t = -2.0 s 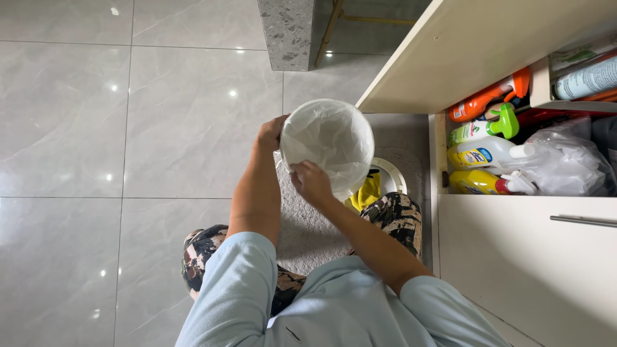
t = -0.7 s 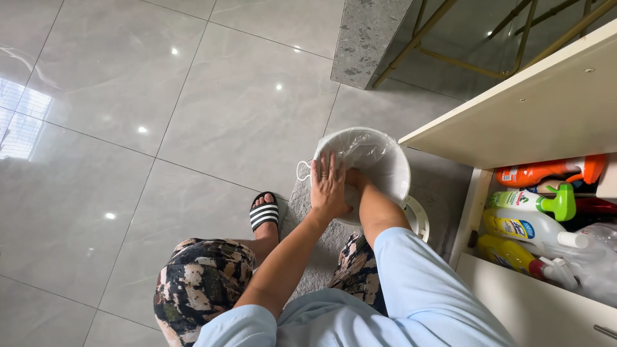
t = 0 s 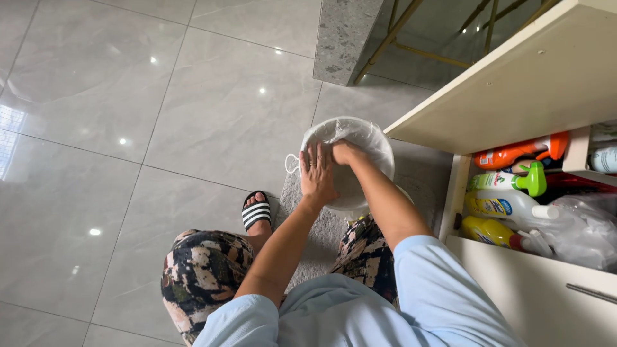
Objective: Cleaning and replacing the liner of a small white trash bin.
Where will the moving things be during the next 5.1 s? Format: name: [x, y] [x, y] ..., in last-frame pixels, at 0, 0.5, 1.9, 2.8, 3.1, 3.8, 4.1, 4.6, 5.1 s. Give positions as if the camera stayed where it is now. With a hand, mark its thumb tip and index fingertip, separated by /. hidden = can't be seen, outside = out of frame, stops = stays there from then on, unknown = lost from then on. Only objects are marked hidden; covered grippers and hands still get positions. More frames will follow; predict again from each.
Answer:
small white trash bin: [348, 162] [344, 159] [341, 150] [337, 155] stops
translucent plastic bin liner: [355, 145] [349, 148] [341, 146] [335, 152] stops
round white bin lid: [401, 198] [401, 198] [401, 198] [401, 198] [395, 219] [452, 231] [446, 186] [398, 173] [367, 165]
yellow cloth with black trim: [382, 224] [382, 224] [382, 224] [382, 224] [405, 221] [490, 208] [497, 190] [539, 241] [460, 224]
left hand: [339, 196]/[327, 148] [335, 191]/[324, 147] [340, 202]/[336, 183] [383, 236]/[379, 225] [351, 221]/[345, 213] [412, 212]/[408, 191] [397, 177]/[399, 152] [320, 129]/[333, 124] [314, 146]/[318, 142]
right hand: [330, 163]/[325, 153] [335, 179]/[331, 173] [359, 199]/[365, 188] [413, 197]/[421, 193] [367, 233]/[377, 216] [460, 177]/[472, 175] [466, 157]/[492, 146] [447, 180]/[460, 177] [437, 189]/[430, 187]

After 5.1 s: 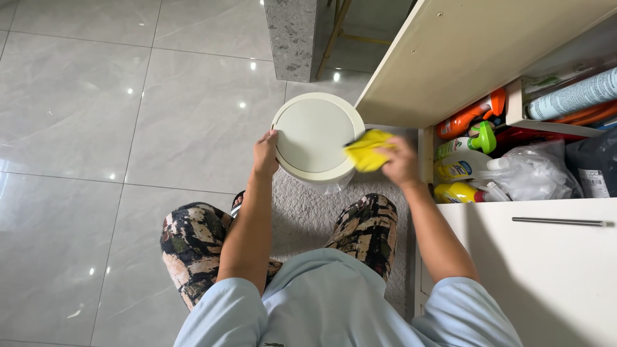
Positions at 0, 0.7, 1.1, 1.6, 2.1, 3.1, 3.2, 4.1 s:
small white trash bin: [314, 159] [313, 148] [279, 72] hidden hidden hidden hidden hidden
round white bin lid: [316, 136] [315, 142] [302, 114] outside outside outside outside outside
yellow cloth with black trim: [369, 150] [359, 175] [351, 122] hidden hidden hidden hidden hidden
left hand: [274, 132]/[279, 129] [274, 132]/[276, 131] [255, 99]/[250, 106] outside outside outside outside outside
right hand: [387, 152]/[380, 151] [349, 148]/[353, 143] [345, 117]/[347, 108] outside unknown

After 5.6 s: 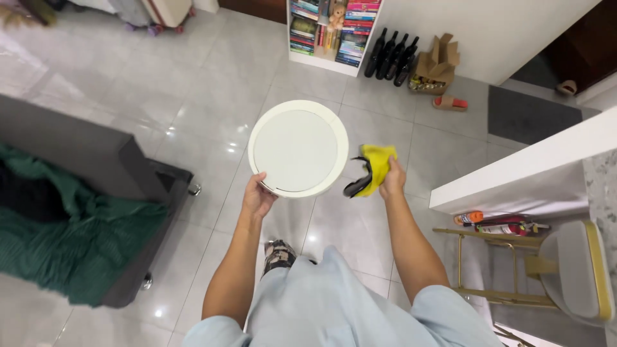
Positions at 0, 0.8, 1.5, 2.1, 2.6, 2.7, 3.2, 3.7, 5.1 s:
small white trash bin: [298, 152] [308, 61] [276, 12] outside outside outside outside outside outside
round white bin lid: [298, 148] [313, 55] [282, 10] outside outside outside outside outside outside
yellow cloth with black trim: [373, 170] [294, 34] outside outside outside outside outside outside outside
left hand: [263, 171]/[273, 167] [280, 61]/[281, 60] [259, 12]/[259, 12] outside outside outside outside outside outside
right hand: [390, 156]/[384, 152] [287, 50]/[285, 37] outside outside outside outside outside outside outside

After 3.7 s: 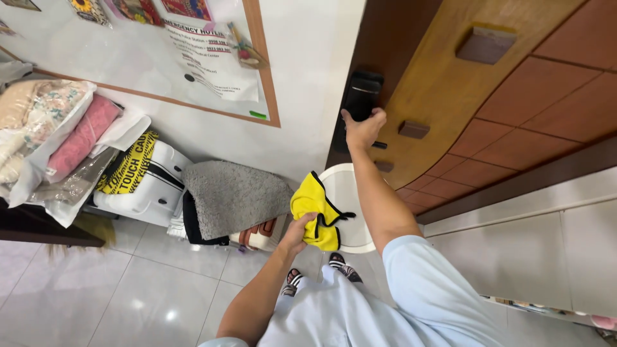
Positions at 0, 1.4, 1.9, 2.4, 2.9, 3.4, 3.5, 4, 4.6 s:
small white trash bin: [344, 210] [350, 179] [349, 153] [352, 161] [362, 166] [365, 164] stops
translucent plastic bin liner: hidden hidden hidden [382, 189] [393, 191] [394, 191] [393, 192] [394, 192] [386, 209]
round white bin lid: [345, 208] [354, 172] [350, 145] [334, 145] [343, 146] [349, 142] [348, 142] [348, 144] [359, 150]
yellow cloth with black trim: [316, 212] [317, 165] [292, 147] [288, 174] [306, 185] [308, 181] [307, 181] [306, 184] [316, 183]
brown wooden door with yellow wavy panel: [487, 111] [487, 111] [487, 111] [487, 111] [487, 111] [487, 111] [487, 111] [487, 111] [472, 84]
left hand: [315, 214]/[320, 208] [314, 162]/[322, 161] [285, 143]/[295, 138] [278, 179]/[283, 167] [298, 190]/[299, 177] [302, 187]/[303, 174] [300, 188]/[302, 174] [299, 188]/[302, 176] [311, 189]/[310, 175]
right hand: [344, 110]/[374, 109] [367, 106]/[383, 81] [368, 107]/[381, 83] [365, 110]/[388, 82] [359, 105]/[387, 83] [362, 102]/[390, 82] [362, 102]/[389, 82] [361, 104]/[390, 82] [373, 125]/[371, 121]

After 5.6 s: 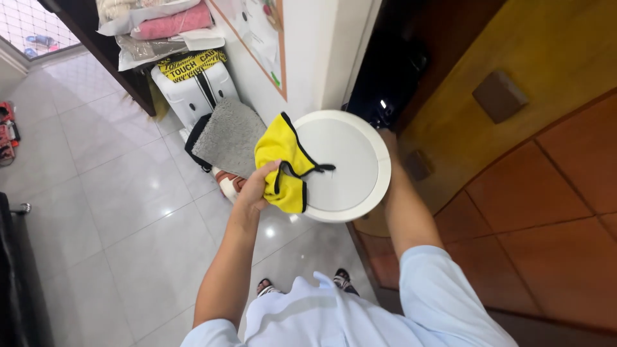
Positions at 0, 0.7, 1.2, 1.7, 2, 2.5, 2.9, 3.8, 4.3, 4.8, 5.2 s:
small white trash bin: [335, 169] [364, 165] [407, 146] [420, 127] [447, 127] [476, 87] [504, 55] [571, 38] [616, 28] outside outside
round white bin lid: [335, 166] [364, 160] [408, 142] [422, 123] [450, 124] [484, 83] [507, 53] [573, 37] outside outside outside
yellow cloth with black trim: [284, 164] [337, 162] [351, 153] [391, 128] [417, 124] [454, 78] [477, 47] [548, 24] [596, 14] outside outside
brown wooden door with yellow wavy panel: [506, 178] [597, 228] [597, 228] [597, 228] [597, 228] [597, 228] [597, 228] hidden hidden hidden hidden
left hand: [279, 163]/[287, 158] [336, 164]/[337, 153] [356, 150]/[358, 147] [391, 128]/[392, 126] [415, 125]/[418, 124] [451, 77]/[454, 80] [475, 45]/[477, 50] [547, 22]/[549, 27] [594, 11]/[594, 18] outside outside
right hand: [368, 118]/[367, 111] outside/[311, 1] [337, 19]/[320, 25] [436, 101]/[441, 93] [461, 124]/[468, 117] [515, 112]/[518, 114] [530, 84]/[531, 92] [600, 52]/[591, 62] outside outside outside

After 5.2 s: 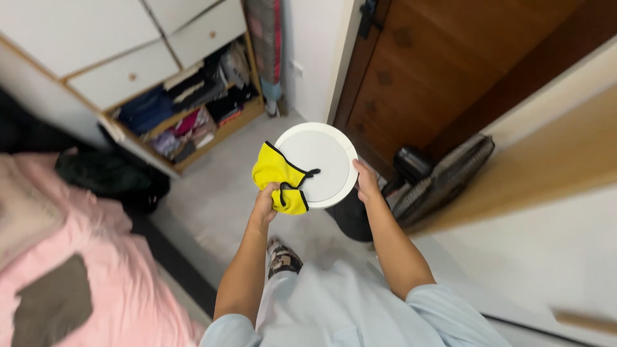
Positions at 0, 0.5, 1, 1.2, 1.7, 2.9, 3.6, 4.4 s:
small white trash bin: [314, 168] [319, 101] [344, 83] [355, 78] [369, 57] [413, 16] [417, 11] [473, 2]
round white bin lid: [314, 165] [320, 99] [345, 82] [356, 77] [370, 56] [414, 14] [418, 9] [475, 1]
yellow cloth with black trim: [281, 179] [289, 101] [321, 87] [329, 79] [351, 62] [386, 49] [401, 19] [453, 4]
reddish-brown wooden door with square blocks: [448, 67] [448, 67] [489, 43] [479, 46] [557, 33] stops
left hand: [278, 182]/[283, 175] [286, 102]/[290, 104] [319, 86]/[321, 90] [328, 79]/[330, 82] [349, 62]/[352, 66] [391, 29]/[387, 34] [402, 17]/[399, 24] [453, 2]/[451, 7]
right hand: [355, 158]/[350, 156] [354, 102]/[356, 105] [357, 32]/[372, 17] [350, 40]/[366, 25] outside outside [435, 19]/[443, 19] [487, 17]/[496, 33]

